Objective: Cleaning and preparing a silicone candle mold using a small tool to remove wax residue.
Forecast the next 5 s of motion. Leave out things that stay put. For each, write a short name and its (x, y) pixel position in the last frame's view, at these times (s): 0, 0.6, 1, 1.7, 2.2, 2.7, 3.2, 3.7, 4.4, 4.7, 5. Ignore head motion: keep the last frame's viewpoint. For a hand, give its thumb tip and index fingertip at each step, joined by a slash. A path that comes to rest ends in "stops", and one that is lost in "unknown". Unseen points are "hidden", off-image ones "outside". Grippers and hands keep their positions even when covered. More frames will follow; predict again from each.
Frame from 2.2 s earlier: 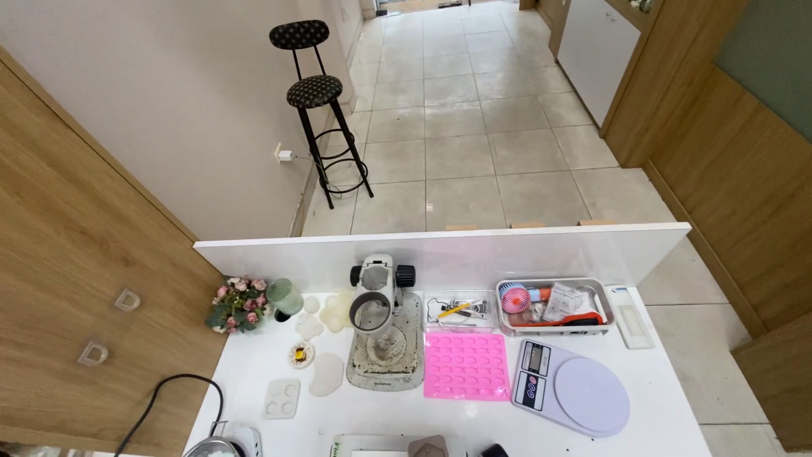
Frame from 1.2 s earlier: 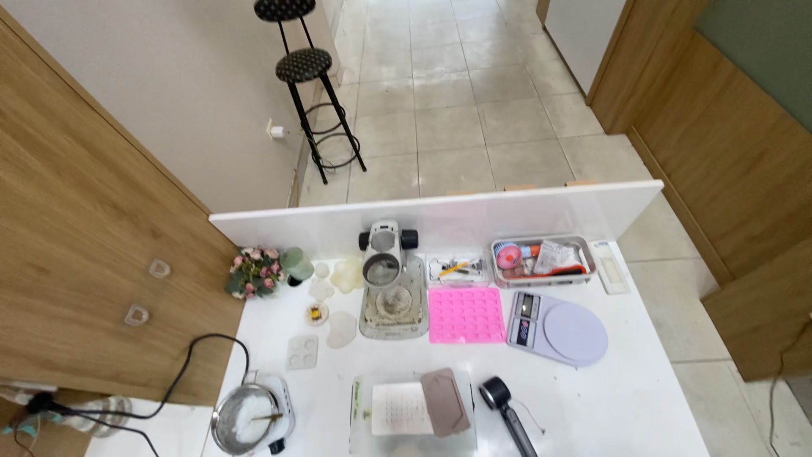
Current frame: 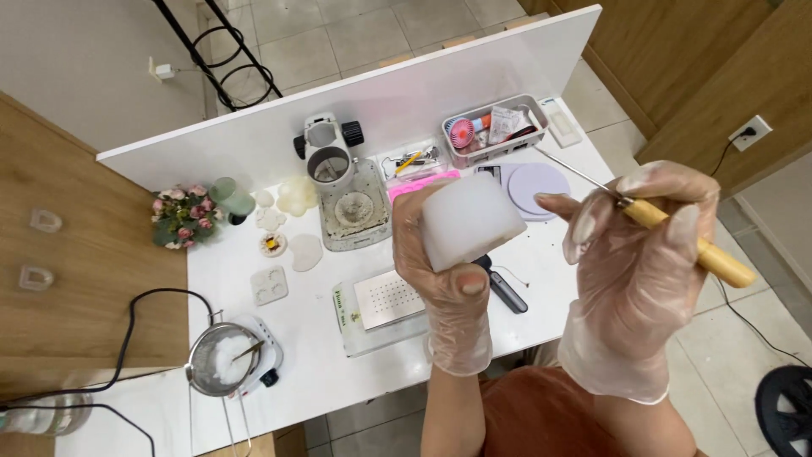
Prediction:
translucent white silicone candle mold: (471, 221) (504, 252) (610, 248) (623, 254) (538, 206) (553, 174) (582, 156) (536, 211) (572, 239) (583, 228) (575, 199)
wooden-handled metal awl: (641, 211) (732, 268) outside outside (722, 196) (613, 131) (655, 77) (617, 145) (634, 156) (664, 131) (718, 128)
left hand: (492, 284)/(450, 191) (568, 279)/(476, 229) (690, 292)/(592, 215) (699, 302)/(607, 216) (598, 244)/(493, 195) (616, 370)/(527, 289) outside/(465, 312) (602, 223)/(501, 180) (634, 260)/(554, 224) (642, 252)/(556, 217) (627, 214)/(545, 200)
right hand: (683, 221)/(628, 221) outside/(699, 284) outside/(803, 288) outside (715, 184)/(672, 176) (623, 117)/(587, 119) (690, 66)/(623, 87) (619, 126)/(584, 135) (670, 135)/(617, 173) (710, 120)/(640, 138) (769, 126)/(689, 136)

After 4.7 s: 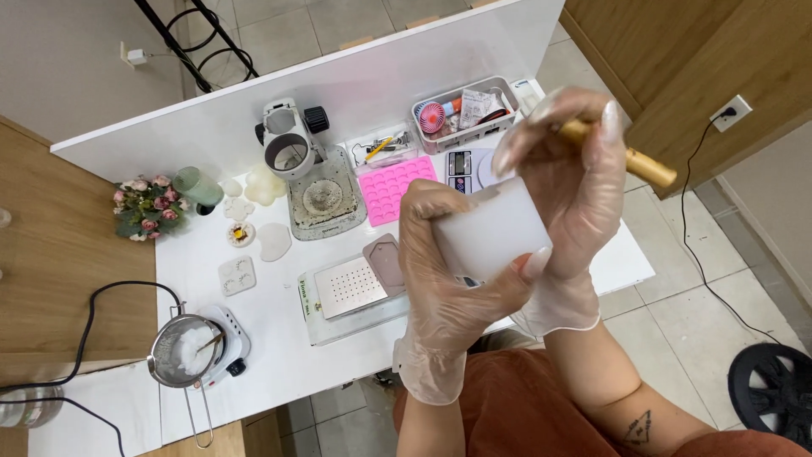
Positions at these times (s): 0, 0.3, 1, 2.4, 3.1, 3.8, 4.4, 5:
translucent white silicone candle mold: (494, 231) (488, 200) (506, 210) (442, 197) (457, 179) (427, 174) (389, 171) (387, 172)
wooden-handled metal awl: (571, 129) (626, 126) (687, 193) (535, 181) (574, 188) (532, 245) (542, 219) (523, 254)
left hand: (547, 256)/(470, 219) (538, 216)/(460, 202) (572, 242)/(479, 204) (457, 211)/(408, 170) (452, 201)/(383, 154) (441, 223)/(398, 171) (407, 209)/(372, 175) (418, 219)/(370, 181)
right hand: (613, 119)/(549, 137) (673, 124)/(598, 134) (778, 190)/(665, 210) (459, 213)/(512, 187) (474, 221)/(548, 183) (424, 265)/(489, 242) (607, 240)/(534, 174) (576, 215)/(519, 234)

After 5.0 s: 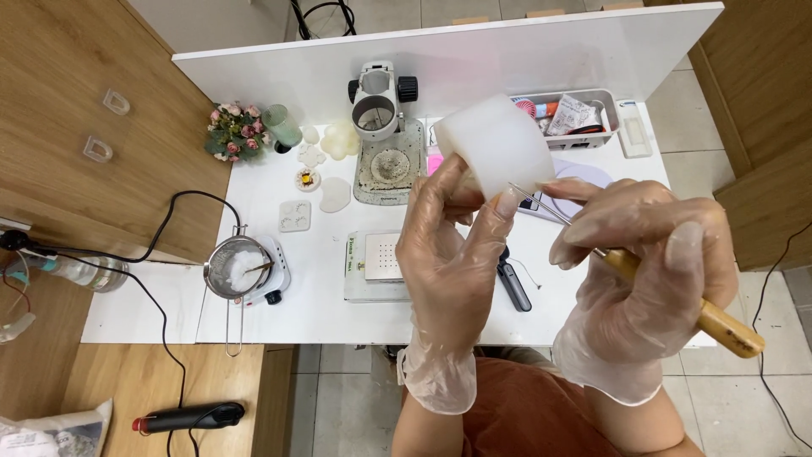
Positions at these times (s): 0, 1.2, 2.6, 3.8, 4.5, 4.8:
translucent white silicone candle mold: (495, 147) (484, 153) (464, 161) (454, 173) (478, 180) (502, 190)
wooden-handled metal awl: (622, 261) (638, 235) (584, 181) (541, 267) (550, 291) (558, 295)
left hand: (512, 200)/(473, 152) (524, 208)/(474, 163) (495, 213)/(428, 183) (372, 180)/(415, 100) (385, 181)/(437, 96) (401, 217)/(429, 164)
right hand: (703, 234)/(620, 242) (689, 175)/(610, 225) (507, 159)/(508, 136) (546, 277)/(546, 257) (542, 300)/(571, 294) (550, 305)/(579, 296)

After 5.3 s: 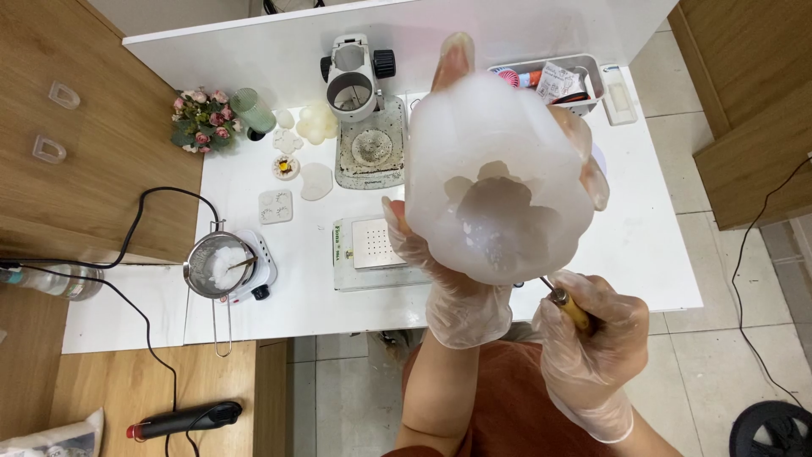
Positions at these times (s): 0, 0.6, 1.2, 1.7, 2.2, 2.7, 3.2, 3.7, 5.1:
translucent white silicone candle mold: (497, 179) (507, 178) (517, 177) (526, 191) (530, 196) (491, 177) (517, 178) (508, 180) (478, 266)
wooden-handled metal awl: (557, 294) (558, 302) (568, 303) (566, 315) (568, 314) (543, 274) (561, 280) (537, 260) (550, 249)
right hand: (550, 305)/(584, 294) (542, 304)/(561, 285) (553, 302)/(569, 293) (551, 310)/(570, 294) (559, 316)/(595, 304) (537, 284)/(544, 265) (545, 271)/(548, 288) (567, 257)/(523, 267) (539, 270)/(520, 251)

